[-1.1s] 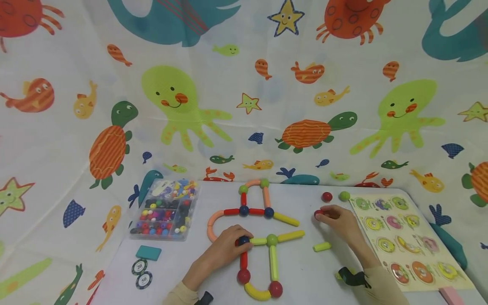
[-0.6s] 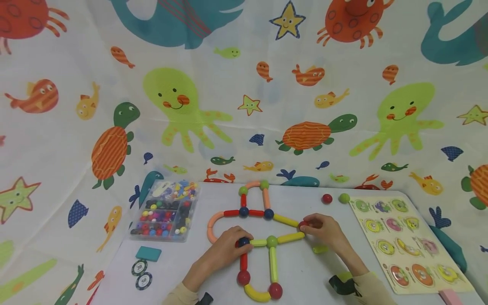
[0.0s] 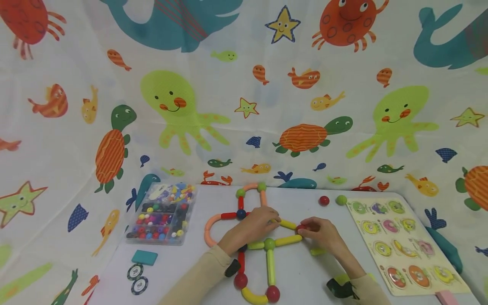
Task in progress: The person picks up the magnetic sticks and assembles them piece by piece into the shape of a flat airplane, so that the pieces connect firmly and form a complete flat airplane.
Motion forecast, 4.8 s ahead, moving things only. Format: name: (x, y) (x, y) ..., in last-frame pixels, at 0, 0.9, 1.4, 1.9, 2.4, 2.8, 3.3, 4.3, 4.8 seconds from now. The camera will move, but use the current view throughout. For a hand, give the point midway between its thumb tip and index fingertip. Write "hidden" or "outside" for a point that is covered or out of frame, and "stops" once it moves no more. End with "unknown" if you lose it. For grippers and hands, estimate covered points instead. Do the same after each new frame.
magnetic stick airplane assembly: (257, 243) (256, 243) (257, 244) (255, 243) (255, 243) (254, 242) (247, 243) stops
left hand: (274, 227) (279, 241) (278, 246) (274, 244) (272, 237) (231, 245) (215, 248) (228, 239) (229, 241)
right hand: (296, 229) (296, 228) (297, 228) (296, 229) (296, 229) (296, 229) (290, 231) (317, 245) (310, 248)

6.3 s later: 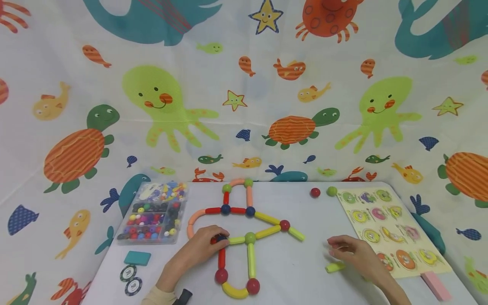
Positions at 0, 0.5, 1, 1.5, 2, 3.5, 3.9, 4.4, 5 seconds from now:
short lime green magnetic stick: (335, 267) (335, 267) (325, 243) (305, 220) (298, 220) stops
red magnetic ball: (315, 192) (315, 192) (315, 192) (315, 192) (315, 192) (315, 193) (317, 193) (312, 202) (308, 215)
right hand: (324, 248) (327, 268) (320, 245) (300, 223) (293, 224) (315, 187) (311, 191) (307, 202) (302, 215)

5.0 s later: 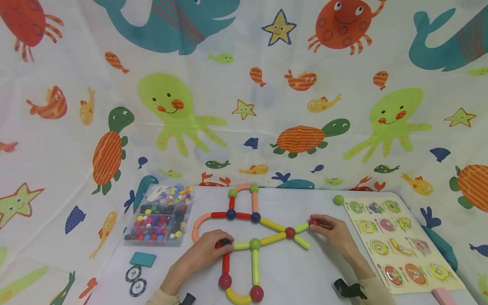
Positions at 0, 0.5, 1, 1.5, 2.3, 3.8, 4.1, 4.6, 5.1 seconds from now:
green magnetic ball: (339, 200) (339, 200) (339, 200) (339, 200) (339, 200) (336, 207) (331, 223) (319, 250) (315, 250)
right hand: (307, 222) (306, 223) (305, 220) (306, 221) (322, 204) (332, 205) (327, 221) (314, 248) (310, 249)

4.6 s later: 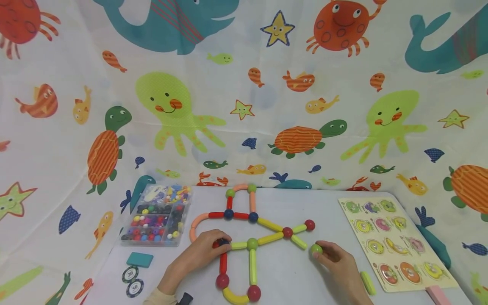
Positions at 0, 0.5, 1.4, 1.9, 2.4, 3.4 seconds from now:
right hand: (311, 248) (307, 249) (338, 249) (365, 274) (360, 282) unknown

